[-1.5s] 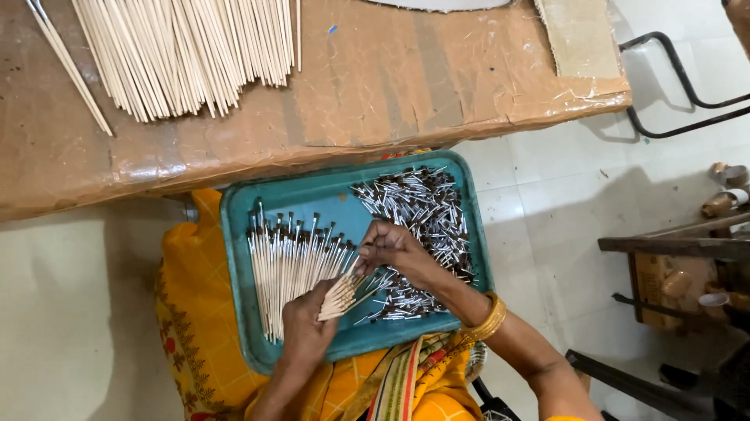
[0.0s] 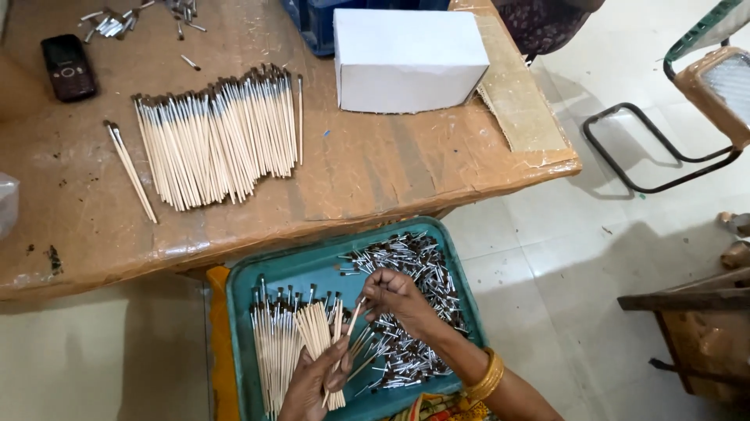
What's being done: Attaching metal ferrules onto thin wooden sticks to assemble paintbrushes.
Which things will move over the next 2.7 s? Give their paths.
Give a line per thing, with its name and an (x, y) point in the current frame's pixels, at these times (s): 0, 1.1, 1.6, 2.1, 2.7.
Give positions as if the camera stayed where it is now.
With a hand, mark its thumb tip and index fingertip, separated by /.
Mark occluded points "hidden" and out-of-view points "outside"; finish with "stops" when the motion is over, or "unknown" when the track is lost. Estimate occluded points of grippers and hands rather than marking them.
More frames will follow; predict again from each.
bundle of wooden sticks: (318, 341) hidden hidden (266, 333) (262, 316)
right hand: (370, 288)/(367, 293) (371, 284)/(364, 274) (370, 279)/(368, 265) (368, 278)/(366, 271) (366, 260)/(367, 248)

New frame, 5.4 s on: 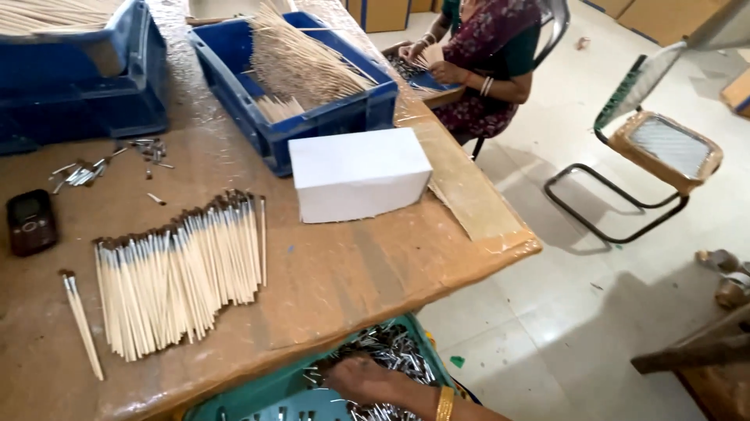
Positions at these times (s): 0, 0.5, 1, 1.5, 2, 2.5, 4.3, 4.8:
metal ferrule with bristles: hidden hidden (332, 405) outside hidden hidden hidden hidden
right hand: (337, 383)/(345, 380) (343, 402)/(335, 392) (336, 414)/(336, 411) (336, 413)/(338, 415) outside (334, 393)/(332, 391) outside outside

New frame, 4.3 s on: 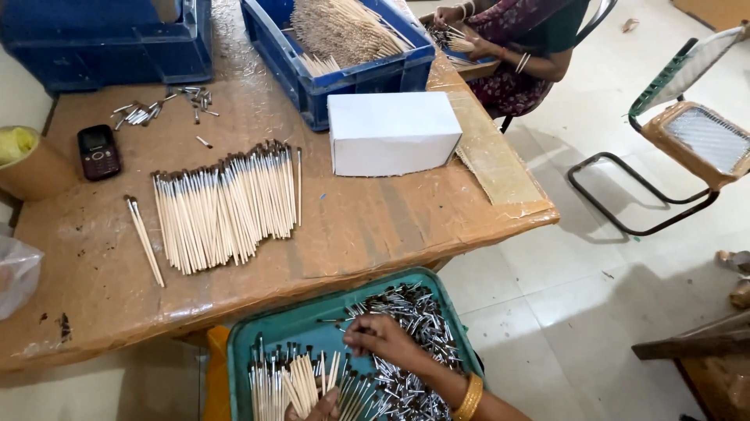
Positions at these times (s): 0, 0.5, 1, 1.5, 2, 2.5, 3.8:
bundle of wooden sticks: hidden (306, 389) (305, 403) (311, 407) (286, 397) (300, 394) (299, 399)
metal ferrule with bristles: (349, 340) (349, 350) (351, 360) hidden hidden hidden hidden
thin wooden stick: hidden hidden hidden hidden (322, 375) (338, 373) hidden
metal ferrule with bristles: hidden hidden hidden hidden (329, 347) (346, 347) hidden
right hand: (349, 337)/(350, 340) (355, 336)/(355, 341) (352, 359)/(355, 364) (333, 335)/(326, 331) (329, 342)/(332, 338) (346, 338)/(351, 339) (349, 345)/(350, 345)

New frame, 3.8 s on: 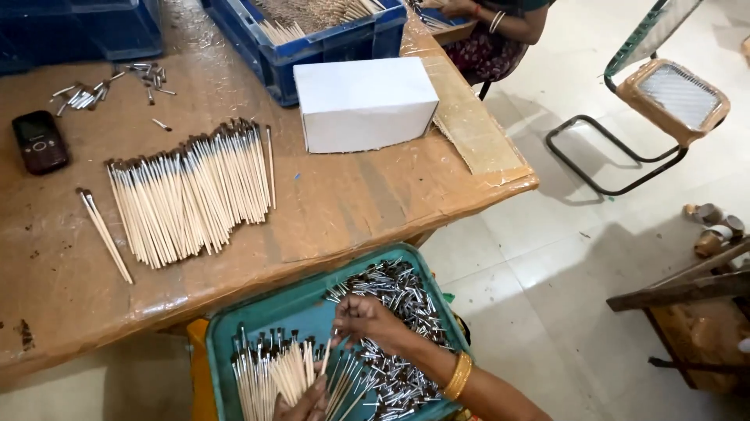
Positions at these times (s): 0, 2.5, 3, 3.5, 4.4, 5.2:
bundle of wooden sticks: (292, 377) hidden hidden (312, 367) (294, 376) (307, 375)
thin wooden stick: hidden hidden (345, 336) (349, 355) hidden hidden
metal ferrule with bristles: hidden hidden hidden hidden (319, 290) (342, 330)
right hand: (338, 321)/(339, 321) (357, 313)/(358, 317) (360, 303)/(360, 310) (357, 329)/(357, 334) (331, 300)/(325, 295) (341, 324)/(345, 325)

